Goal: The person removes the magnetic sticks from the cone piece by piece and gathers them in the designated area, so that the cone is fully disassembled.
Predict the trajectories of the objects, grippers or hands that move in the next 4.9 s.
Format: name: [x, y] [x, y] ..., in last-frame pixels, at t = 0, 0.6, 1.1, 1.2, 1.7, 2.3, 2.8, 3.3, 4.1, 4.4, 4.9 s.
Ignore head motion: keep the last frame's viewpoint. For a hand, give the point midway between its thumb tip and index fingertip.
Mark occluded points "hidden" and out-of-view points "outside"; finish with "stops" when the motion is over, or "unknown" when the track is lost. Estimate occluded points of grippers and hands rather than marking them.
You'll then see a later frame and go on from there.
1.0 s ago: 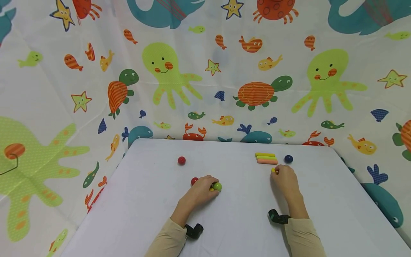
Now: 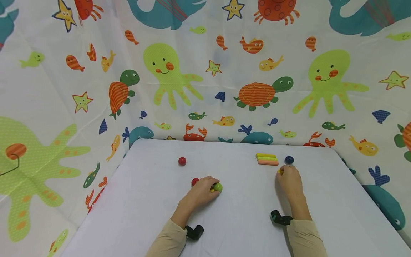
green magnetic ball: [218, 188] [218, 188] [218, 188] [218, 188] [220, 187] [226, 189] [228, 190] [229, 190] [229, 189] [230, 189] [240, 177]
yellow curved magnetic stick: hidden hidden [207, 191] [207, 191] [211, 192] [217, 194] stops
left hand: [216, 189] [211, 184] [205, 190] [205, 192] [209, 195] [216, 196] stops
right hand: [278, 174] [269, 166] [253, 165] [249, 167] [232, 176] [222, 191] [221, 193] [221, 193] [222, 192] [223, 191] [234, 179]

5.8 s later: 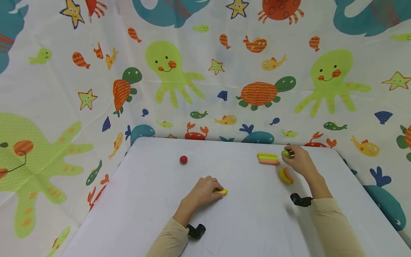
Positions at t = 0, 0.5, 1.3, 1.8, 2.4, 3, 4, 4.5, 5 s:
green magnetic ball: [286, 154] [298, 163] [297, 166] stops
red magnetic ball: hidden hidden hidden hidden hidden hidden [208, 187] [211, 187] [218, 189]
left hand: [219, 195] [220, 195] [220, 195] [220, 195] [220, 196] [221, 196] [208, 189] [209, 189] [217, 191]
right hand: [281, 154] [295, 163] [294, 166] [294, 166] [294, 167] [296, 163] [263, 160] [243, 169] [226, 184]

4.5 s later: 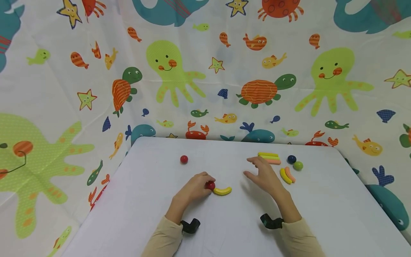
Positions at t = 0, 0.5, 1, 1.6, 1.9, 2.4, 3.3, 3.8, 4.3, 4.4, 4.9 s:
yellow curved magnetic stick: [222, 192] [226, 191] [230, 190] [231, 190] [233, 189] [235, 188] [238, 189] [245, 178] [259, 170] [262, 171] [273, 170]
red magnetic ball: [211, 185] [218, 187] [221, 189] [221, 189] [220, 188] [218, 186] [215, 185] stops
left hand: [209, 187] [216, 189] [220, 190] [220, 190] [218, 189] [216, 188] stops
right hand: [243, 167] [225, 183] [222, 192] [223, 193] [224, 191] [228, 190] [232, 191] [240, 180] [254, 173] [257, 172] [269, 172]

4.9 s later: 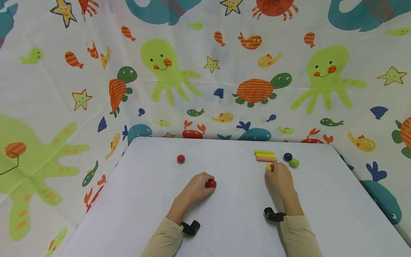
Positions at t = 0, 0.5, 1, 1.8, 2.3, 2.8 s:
yellow curved magnetic stick: [269, 168] [273, 168] [274, 169] [276, 172] stops
red magnetic ball: [212, 183] [212, 183] [212, 184] [187, 167] [181, 166] hidden
left hand: [210, 185] [210, 185] [211, 185] [185, 167] [178, 166] unknown
right hand: [266, 170] [270, 170] [271, 169] [262, 165] [248, 168] unknown

